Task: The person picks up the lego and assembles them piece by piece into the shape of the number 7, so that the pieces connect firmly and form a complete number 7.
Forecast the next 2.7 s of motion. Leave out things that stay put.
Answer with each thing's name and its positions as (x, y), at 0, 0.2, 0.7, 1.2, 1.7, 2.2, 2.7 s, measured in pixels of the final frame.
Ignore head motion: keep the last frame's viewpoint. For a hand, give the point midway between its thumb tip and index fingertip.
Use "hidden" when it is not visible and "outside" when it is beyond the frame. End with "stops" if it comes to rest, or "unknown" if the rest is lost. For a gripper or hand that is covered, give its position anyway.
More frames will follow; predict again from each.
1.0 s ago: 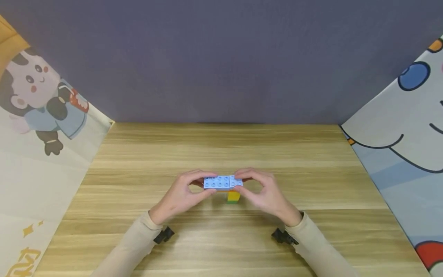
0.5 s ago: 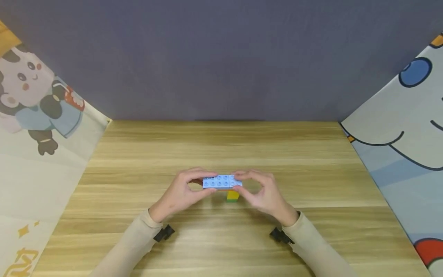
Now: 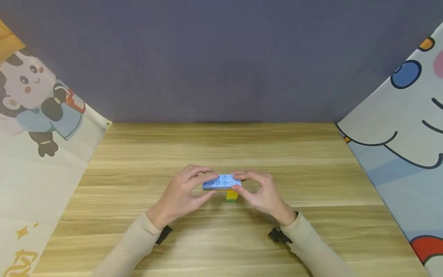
multicolored lego number 7: (227, 185) (227, 186) (227, 185) (226, 186) (230, 176) (232, 171) (232, 167)
left hand: (218, 187) (214, 189) (209, 190) (208, 189) (209, 172) (211, 161) (213, 156)
right hand: (235, 187) (236, 187) (238, 181) (236, 193) (237, 184) (238, 180) (238, 174)

